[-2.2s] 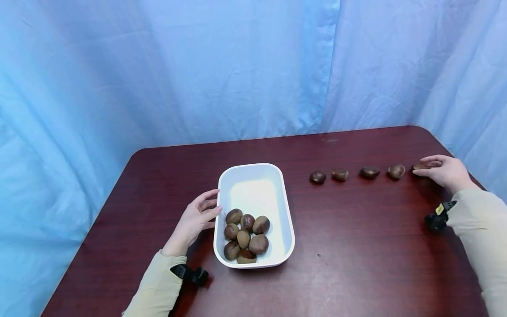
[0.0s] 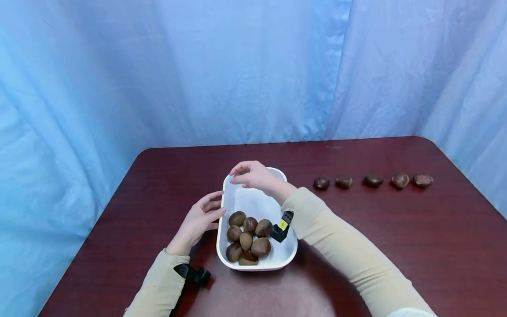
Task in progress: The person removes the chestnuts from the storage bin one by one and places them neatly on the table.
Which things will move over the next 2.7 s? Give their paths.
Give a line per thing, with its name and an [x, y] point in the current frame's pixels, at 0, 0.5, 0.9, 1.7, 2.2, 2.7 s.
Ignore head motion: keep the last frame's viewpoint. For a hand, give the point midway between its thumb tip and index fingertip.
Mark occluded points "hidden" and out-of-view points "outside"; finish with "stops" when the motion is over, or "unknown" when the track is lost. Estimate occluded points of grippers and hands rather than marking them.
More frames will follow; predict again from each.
brown chestnut: [237, 218] [237, 218] [237, 218] [235, 219] [235, 219] [237, 203]

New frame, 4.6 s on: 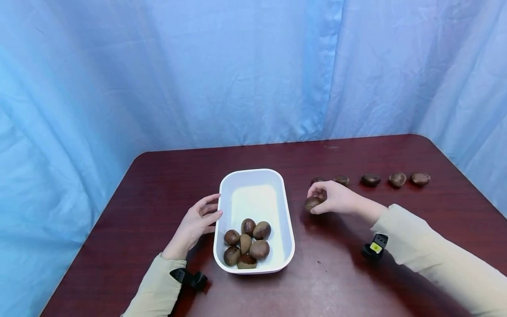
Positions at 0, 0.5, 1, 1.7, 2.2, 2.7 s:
brown chestnut: [314, 203] [327, 208] [324, 205] stops
right hand: [313, 205] [326, 207] [323, 204] [324, 199] [318, 195] [292, 189]

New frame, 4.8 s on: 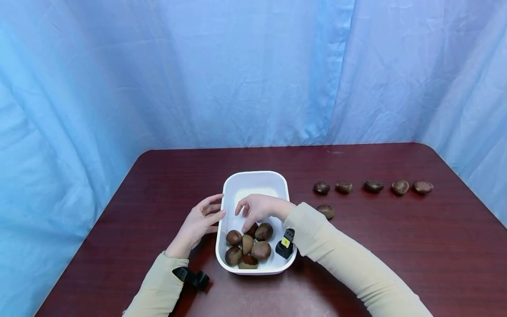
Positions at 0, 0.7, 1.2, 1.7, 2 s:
brown chestnut: [250, 228] [250, 227] [249, 226] [247, 216] [246, 206]
right hand: [244, 223] [248, 226] [251, 228] [246, 219] [245, 209]

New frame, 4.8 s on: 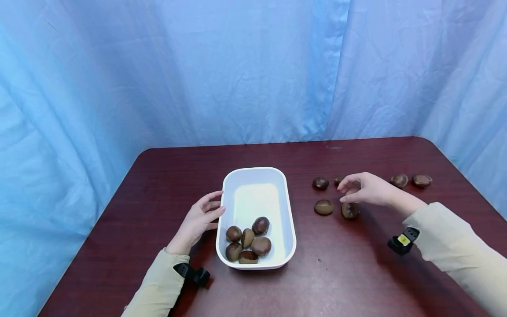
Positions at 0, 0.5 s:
right hand: [341, 195] [302, 192]

